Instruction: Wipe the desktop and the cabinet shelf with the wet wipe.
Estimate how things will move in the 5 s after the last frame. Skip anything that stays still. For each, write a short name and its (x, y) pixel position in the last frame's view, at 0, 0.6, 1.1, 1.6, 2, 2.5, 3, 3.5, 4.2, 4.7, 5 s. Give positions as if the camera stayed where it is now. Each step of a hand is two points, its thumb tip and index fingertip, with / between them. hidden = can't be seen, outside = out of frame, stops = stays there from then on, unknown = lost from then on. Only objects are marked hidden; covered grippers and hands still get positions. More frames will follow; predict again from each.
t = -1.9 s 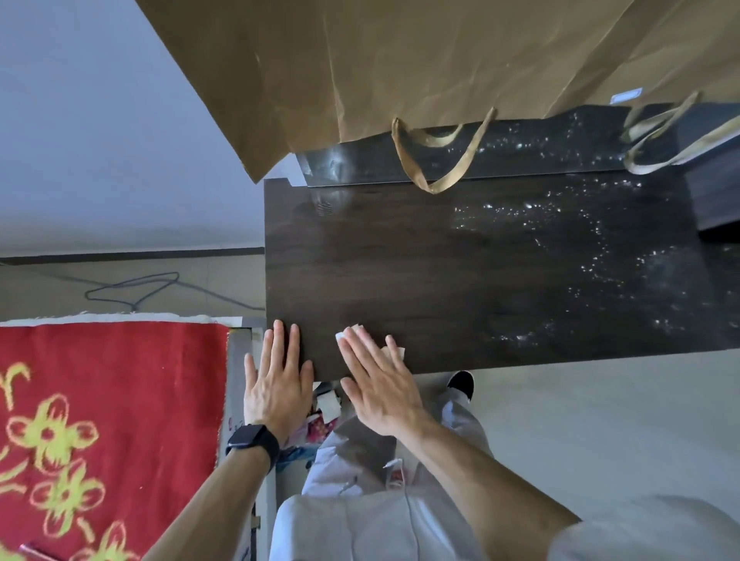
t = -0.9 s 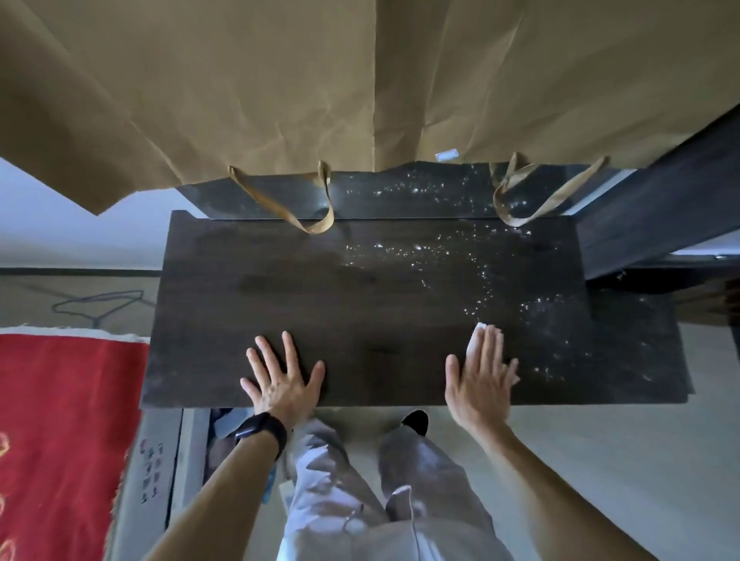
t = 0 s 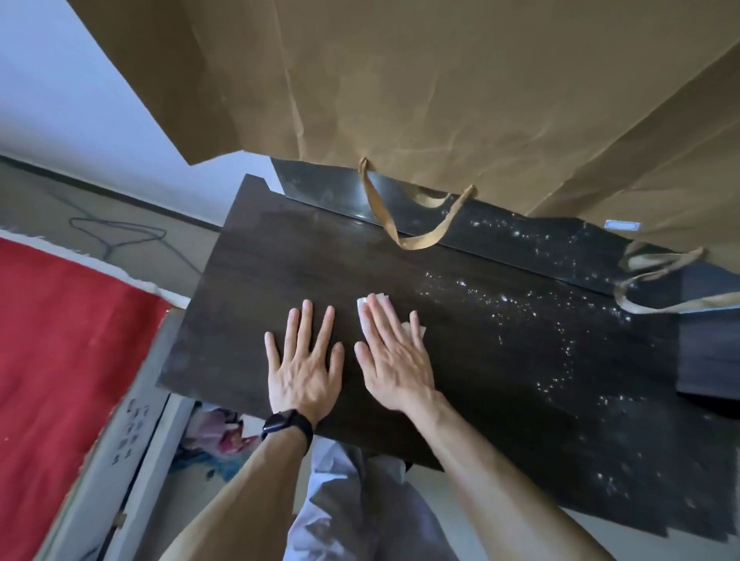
white wet wipe: (383, 316) (399, 265) (468, 290) (610, 315) (590, 352) (676, 335) (626, 440) (610, 390) (510, 438) (475, 431) (563, 354)
left hand: (334, 344)/(324, 308) (334, 343)/(324, 307) (337, 343)/(325, 306) (496, 365)/(451, 320) (506, 363)/(455, 318) (506, 363)/(460, 317) (509, 366)/(459, 319) (507, 365)/(458, 318) (449, 439)/(424, 390) stops
right hand: (364, 342)/(371, 302) (384, 282)/(393, 249) (436, 315)/(460, 279) (586, 320)/(616, 307) (548, 371)/(578, 341) (638, 340)/(669, 333) (612, 471)/(609, 425) (617, 416)/(607, 393) (538, 446)/(514, 434) (502, 438)/(477, 425) (573, 382)/(564, 359)

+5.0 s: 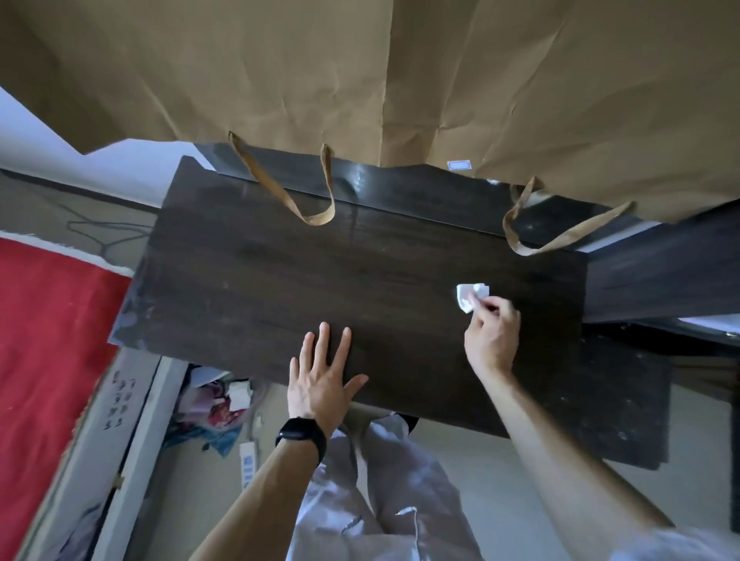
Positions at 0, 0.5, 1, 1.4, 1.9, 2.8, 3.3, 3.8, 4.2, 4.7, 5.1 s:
white wet wipe: (472, 296) (526, 340) (441, 342) (559, 404) (554, 413) (571, 284) (572, 315) (571, 328) (547, 310) (383, 302) (305, 323)
left hand: (364, 375)/(344, 332) (378, 373)/(383, 321) (394, 376)/(413, 325) (399, 380)/(415, 324) (421, 376)/(418, 322) (434, 370)/(418, 317) (434, 370)/(418, 315) (435, 371)/(419, 315) (428, 370)/(417, 319) (268, 364)/(245, 331) (262, 368)/(247, 334)
right hand: (481, 321)/(473, 300) (504, 366)/(526, 339) (429, 372)/(446, 341) (527, 424)/(557, 404) (543, 447)/(556, 415) (554, 316)/(579, 289) (538, 336)/(564, 319) (535, 341)/(562, 325) (522, 331)/(529, 314) (380, 335)/(371, 305) (298, 359)/(296, 324)

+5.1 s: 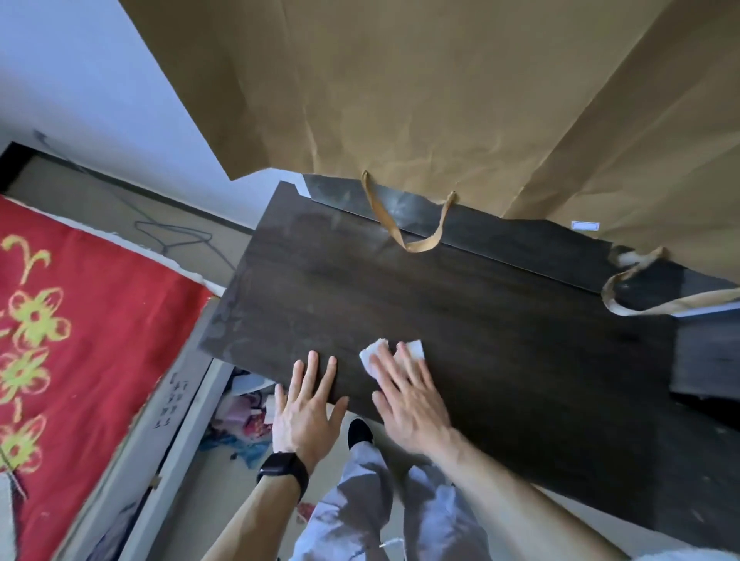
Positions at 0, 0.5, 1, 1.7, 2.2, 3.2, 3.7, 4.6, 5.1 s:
white wet wipe: (388, 355) (426, 359) (634, 454) (673, 498) (609, 493) (623, 425) (621, 402) (627, 455) (696, 439)
left hand: (344, 395)/(328, 358) (338, 397)/(328, 358) (449, 436)/(455, 392) (640, 498)/(631, 451) (647, 493)/(639, 446) (651, 477)/(646, 438) stops
right hand: (380, 391)/(378, 354) (398, 385)/(415, 353) (595, 444)/(623, 440) (679, 528)/(667, 500) (615, 525)/(612, 497) (604, 454)/(624, 417) (611, 431)/(620, 394) (617, 487)/(616, 449) (660, 439)/(685, 428)

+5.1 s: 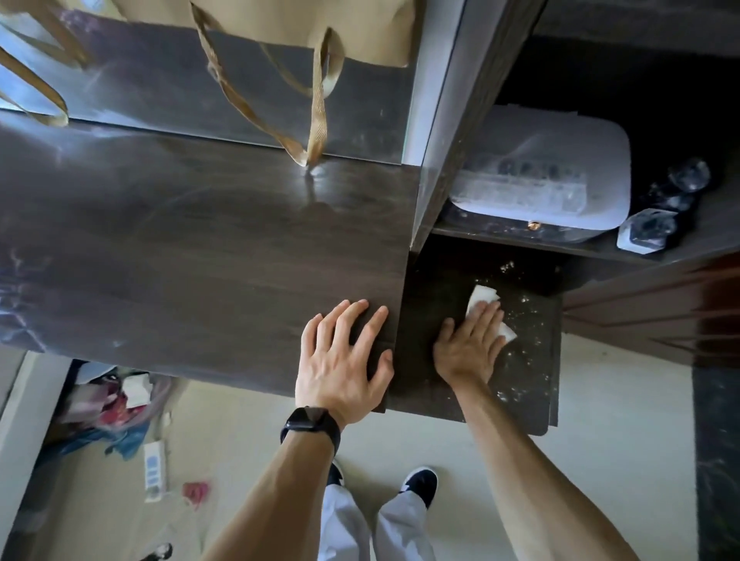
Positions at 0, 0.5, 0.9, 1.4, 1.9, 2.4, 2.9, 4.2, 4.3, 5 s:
white wet wipe: (488, 311) (433, 282) (506, 323) (478, 390) (439, 312) (416, 380) (530, 395) (454, 257) (463, 249) (505, 425)
left hand: (382, 349)/(375, 309) (383, 350)/(374, 308) (383, 351)/(373, 309) (382, 351)/(374, 310) (381, 351)/(373, 311) (381, 352)/(373, 312) (383, 351)/(373, 312) (414, 298)/(393, 251) stops
right hand: (450, 320)/(482, 303) (406, 295)/(421, 263) (468, 324)/(503, 308) (438, 404)/(467, 379) (416, 330)/(428, 297) (386, 406)/(398, 368) (486, 397)/(523, 381) (429, 282)/(438, 248) (437, 270)/(446, 239) (476, 466)/(496, 426)

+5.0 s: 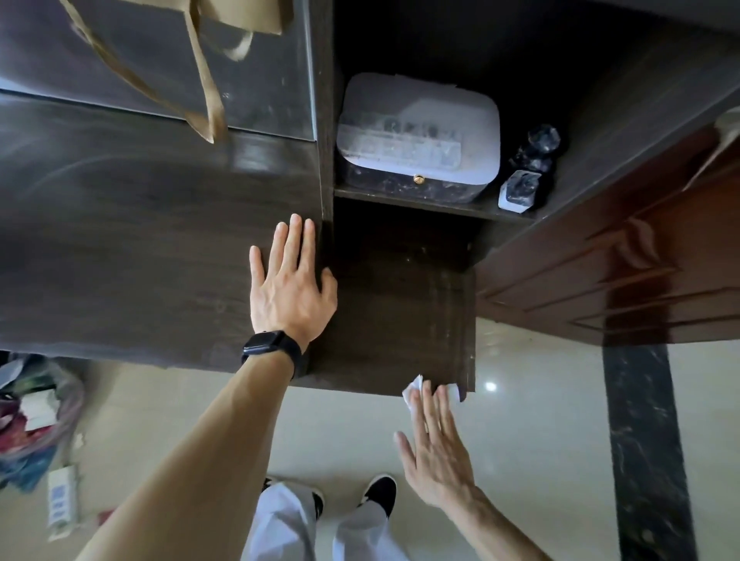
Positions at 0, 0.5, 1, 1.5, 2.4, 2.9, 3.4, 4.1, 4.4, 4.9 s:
white wet wipe: (428, 393) (442, 351) (433, 310) (424, 245) (432, 320) (452, 371) (451, 362) (463, 329) (479, 286) (374, 250)
right hand: (401, 435)/(421, 396) (404, 379)/(433, 347) (393, 331)/(426, 304) (391, 258)/(414, 235) (394, 348)/(428, 316) (411, 385)/(454, 369) (407, 371)/(449, 353) (438, 350)/(458, 330) (444, 290)/(475, 273) (381, 258)/(372, 246)

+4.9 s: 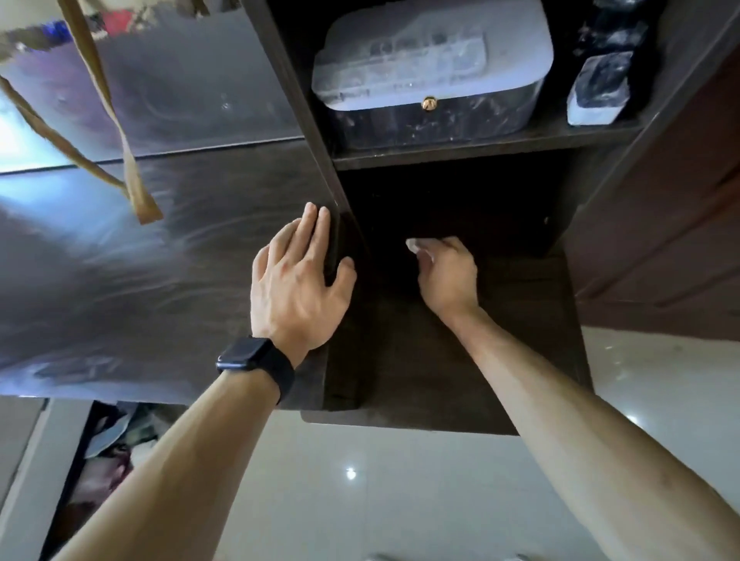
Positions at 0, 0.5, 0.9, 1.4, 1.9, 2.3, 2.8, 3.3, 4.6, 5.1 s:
white wet wipe: (419, 246) (455, 227) (484, 211) (520, 192) (524, 198) (536, 348) (413, 322) (580, 355) (590, 386) outside
left hand: (347, 256)/(319, 204) (347, 255)/(319, 202) (345, 255)/(320, 201) (344, 254)/(318, 204) (344, 255)/(317, 205) (345, 257)/(314, 207) (345, 258)/(315, 208) (346, 256)/(315, 206) (337, 257)/(319, 203) (325, 461)/(308, 363)
right hand: (428, 254)/(415, 242) (392, 226)/(399, 205) (396, 222)/(393, 189) (505, 218)/(524, 190) (503, 222)/(521, 212) (514, 376)/(544, 332) (400, 365)/(409, 321) (535, 377)/(572, 351) (575, 466)/(598, 390) outside

